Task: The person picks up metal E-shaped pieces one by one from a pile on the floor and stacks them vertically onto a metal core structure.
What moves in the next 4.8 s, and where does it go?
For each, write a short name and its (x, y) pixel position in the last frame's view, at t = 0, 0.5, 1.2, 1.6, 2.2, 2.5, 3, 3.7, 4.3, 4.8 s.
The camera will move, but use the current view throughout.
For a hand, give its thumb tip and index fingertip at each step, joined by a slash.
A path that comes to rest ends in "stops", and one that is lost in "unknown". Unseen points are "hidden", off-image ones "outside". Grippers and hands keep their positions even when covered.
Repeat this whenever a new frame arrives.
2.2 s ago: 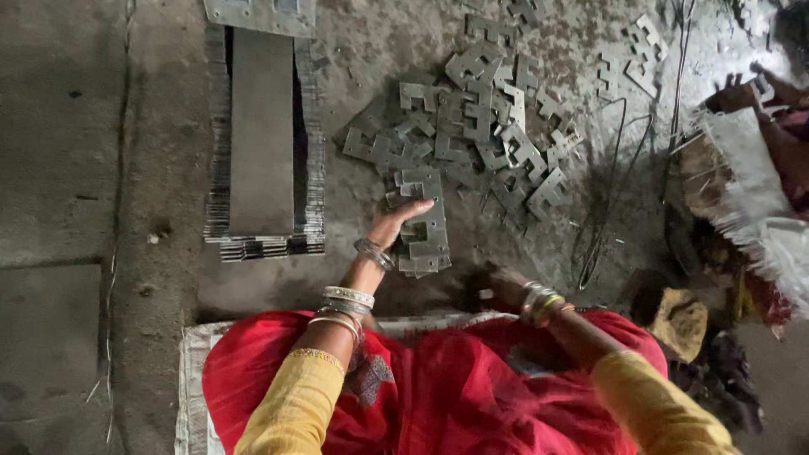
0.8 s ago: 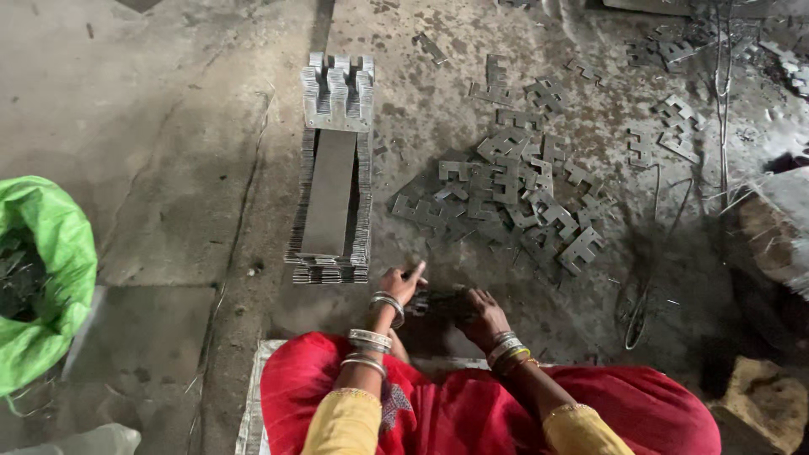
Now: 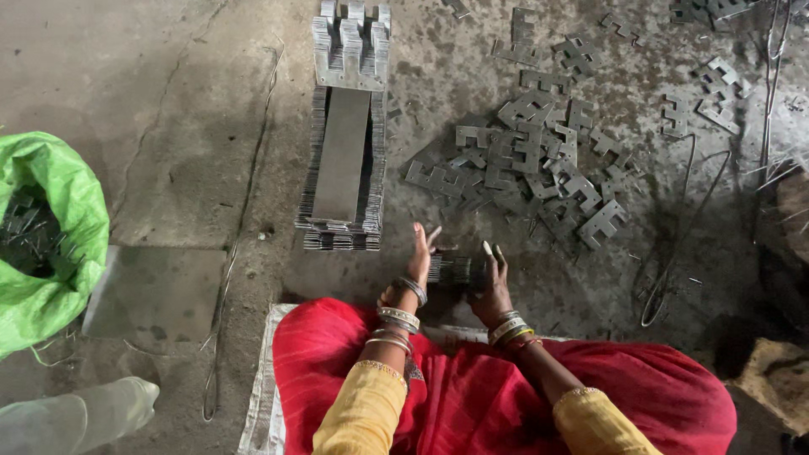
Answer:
first bundle of E-shaped metal plates: (455, 269) (469, 284) (439, 179) (331, 85) (324, 58) (329, 54) (363, 71) (343, 60) (336, 56) hidden
left hand: (415, 229)/(431, 227) (463, 243)/(450, 242) (380, 220)/(350, 223) (379, 225)/(350, 217) (381, 237)/(350, 222) (291, 124)/(296, 101) (311, 16)/(323, 29) (373, 231)/(355, 225) (375, 227)/(360, 220) (452, 181)/(442, 169)
right hand: (464, 293)/(485, 243) (458, 300)/(469, 268) (444, 207)/(457, 191) (356, 129)/(359, 76) (355, 105)/(343, 50) (396, 59)/(421, 31) (412, 59)/(415, 53) (361, 110)/(360, 65) (362, 100)/(354, 54) (484, 162)/(490, 135)

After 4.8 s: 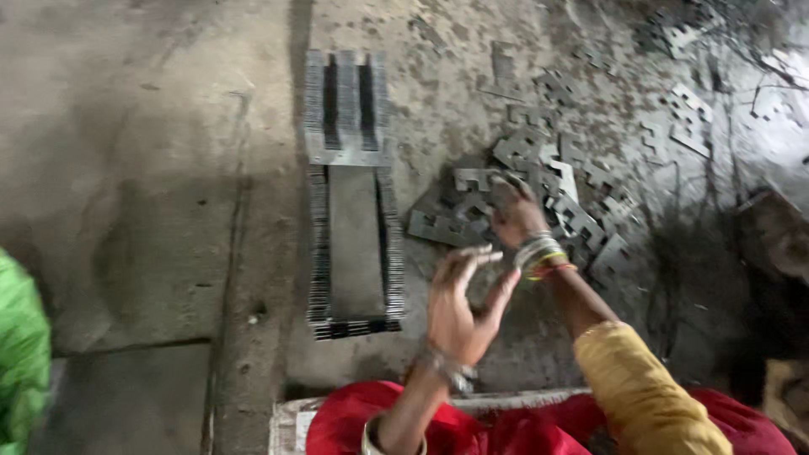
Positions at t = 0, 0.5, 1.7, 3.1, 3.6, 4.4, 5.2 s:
E-shaped metal plate: hidden hidden (547, 312) (526, 285) hidden hidden hidden
left hand: (505, 276)/(488, 259) (492, 277)/(486, 282) (483, 282)/(483, 289) (476, 264)/(488, 269) (498, 293)/(474, 274) (485, 282)/(477, 267) (485, 267)/(477, 261)
right hand: (495, 212)/(499, 182) (581, 240)/(583, 219) (560, 296)/(556, 281) (558, 283)/(560, 262) (595, 297)/(604, 295) (552, 312)/(559, 302) (551, 291)/(556, 270)

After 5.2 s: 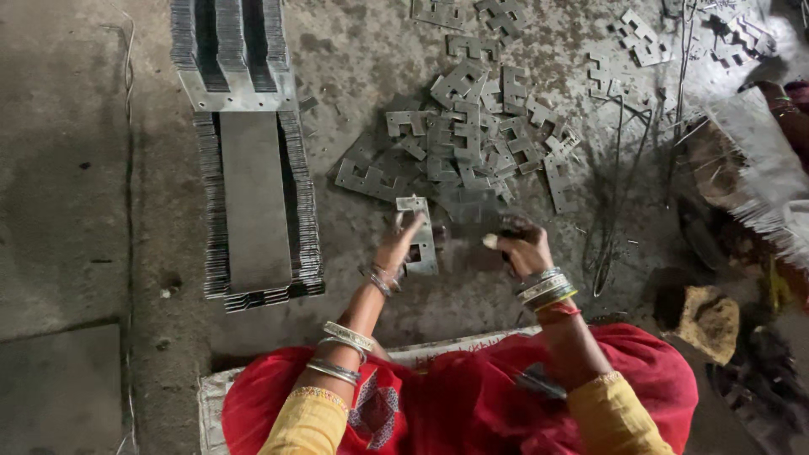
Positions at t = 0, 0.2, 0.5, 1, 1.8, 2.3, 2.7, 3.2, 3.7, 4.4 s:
second bundle of E-shaped metal plates: (417, 235) (422, 245) (419, 239) (414, 239) (415, 247) (413, 249) (413, 251) (412, 248) (412, 250) (404, 243)
dark E-shaped metal plate: hidden hidden hidden hidden hidden hidden (487, 265) (497, 279) (565, 249) hidden
left hand: (419, 216)/(413, 208) (393, 202)/(409, 201) (389, 204)/(426, 214) (388, 201)/(424, 220) (399, 211)/(424, 223) (411, 224)/(417, 221) (392, 203)/(423, 224) (390, 199)/(420, 219) (400, 207)/(416, 218) (395, 203)/(407, 215)
right hand: (486, 239)/(493, 215) (494, 224)/(488, 202) (504, 230)/(510, 206) (490, 247)/(502, 231) (502, 237)/(510, 213) (509, 246)/(513, 235) (487, 269)/(504, 251) (481, 294)/(478, 276) (562, 251)/(568, 249) (454, 229)/(452, 218)

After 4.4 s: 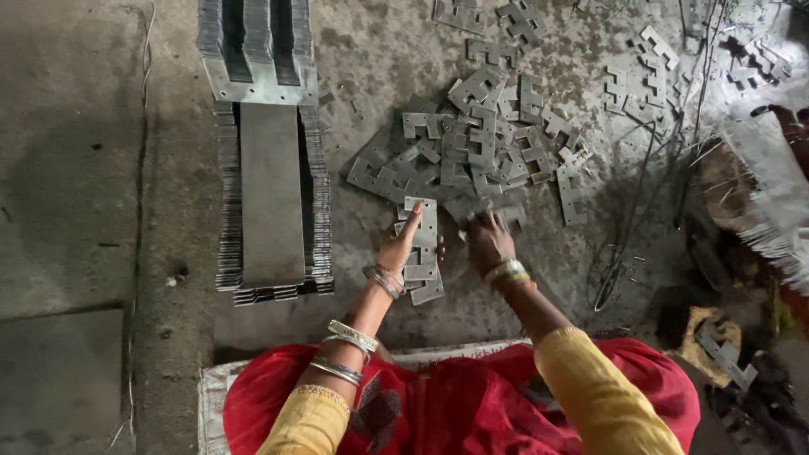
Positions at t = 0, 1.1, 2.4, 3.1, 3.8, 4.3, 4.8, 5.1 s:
second bundle of E-shaped metal plates: (421, 249) (421, 251) (411, 239) (395, 234) (401, 236) (414, 240) (409, 232) (410, 241)
left hand: (416, 209)/(425, 221) (381, 206)/(426, 217) (381, 210)/(387, 197) (358, 202)/(373, 196) (380, 195)/(394, 199) (390, 196)/(417, 212) stops
right hand: (469, 238)/(467, 227) (525, 254)/(524, 248) (443, 208)/(439, 185) (425, 243)/(418, 211) (460, 263)/(469, 234) (457, 253)/(480, 235) (489, 249)/(492, 231) (476, 233)/(476, 204)

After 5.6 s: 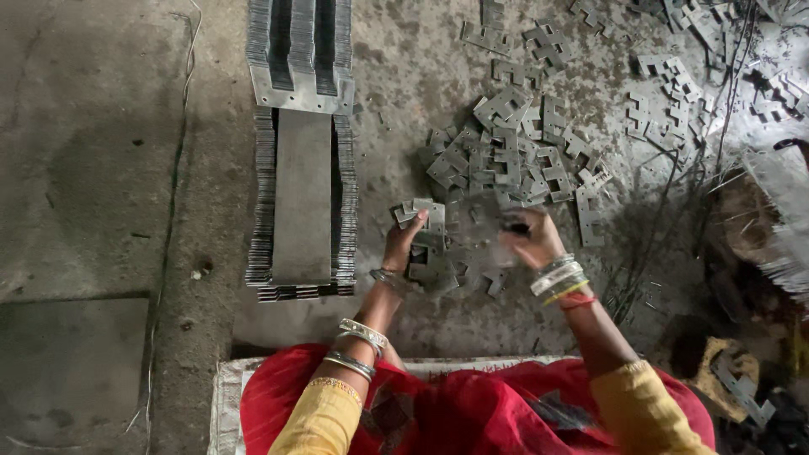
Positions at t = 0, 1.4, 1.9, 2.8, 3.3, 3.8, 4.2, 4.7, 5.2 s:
second bundle of E-shaped metal plates: (427, 246) (428, 251) (425, 243) (433, 253) (436, 204) (360, 230) (324, 241) (327, 239) (347, 87)
dark E-shaped metal plate: hidden (479, 280) (535, 280) hidden hidden hidden hidden hidden hidden
left hand: (418, 212)/(428, 216) (417, 213)/(423, 214) (415, 210)/(426, 212) (436, 242)/(442, 230) (418, 239)/(425, 180) (343, 274)/(333, 227) (235, 186)/(277, 176) (272, 211)/(232, 194) (336, 264)/(271, 213)
right hand: (502, 232)/(501, 219) (479, 278)/(479, 273) (524, 279)/(531, 279) (499, 250)/(505, 231) (455, 234)/(458, 219) (360, 262)/(375, 178) (348, 270)/(355, 191) (348, 256)/(335, 202) (348, 130)/(376, 53)

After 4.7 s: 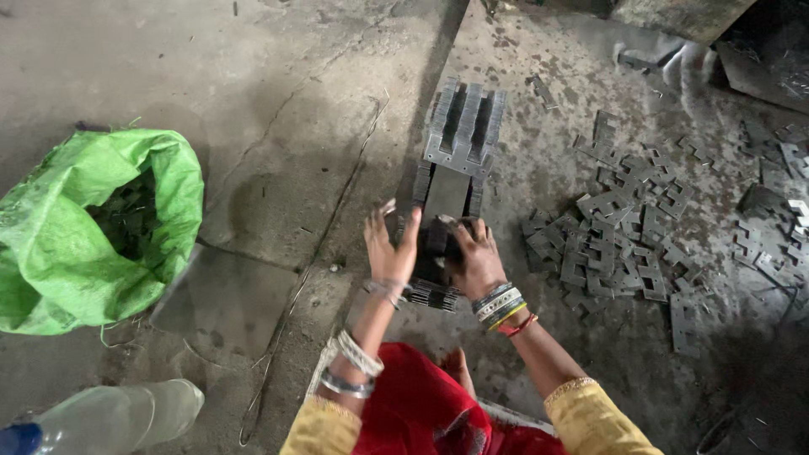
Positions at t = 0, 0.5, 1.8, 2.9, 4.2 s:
second bundle of E-shaped metal plates: (440, 246) (475, 150) hidden hidden hidden
left hand: (413, 213)/(385, 202) (445, 260)/(415, 210) (556, 250)/(561, 216) (550, 312)/(535, 286) (536, 259)/(549, 291)
right hand: (451, 263)/(453, 219) (468, 180)/(501, 131) (559, 301)/(573, 277) (648, 222)/(647, 215) (627, 307)/(618, 283)

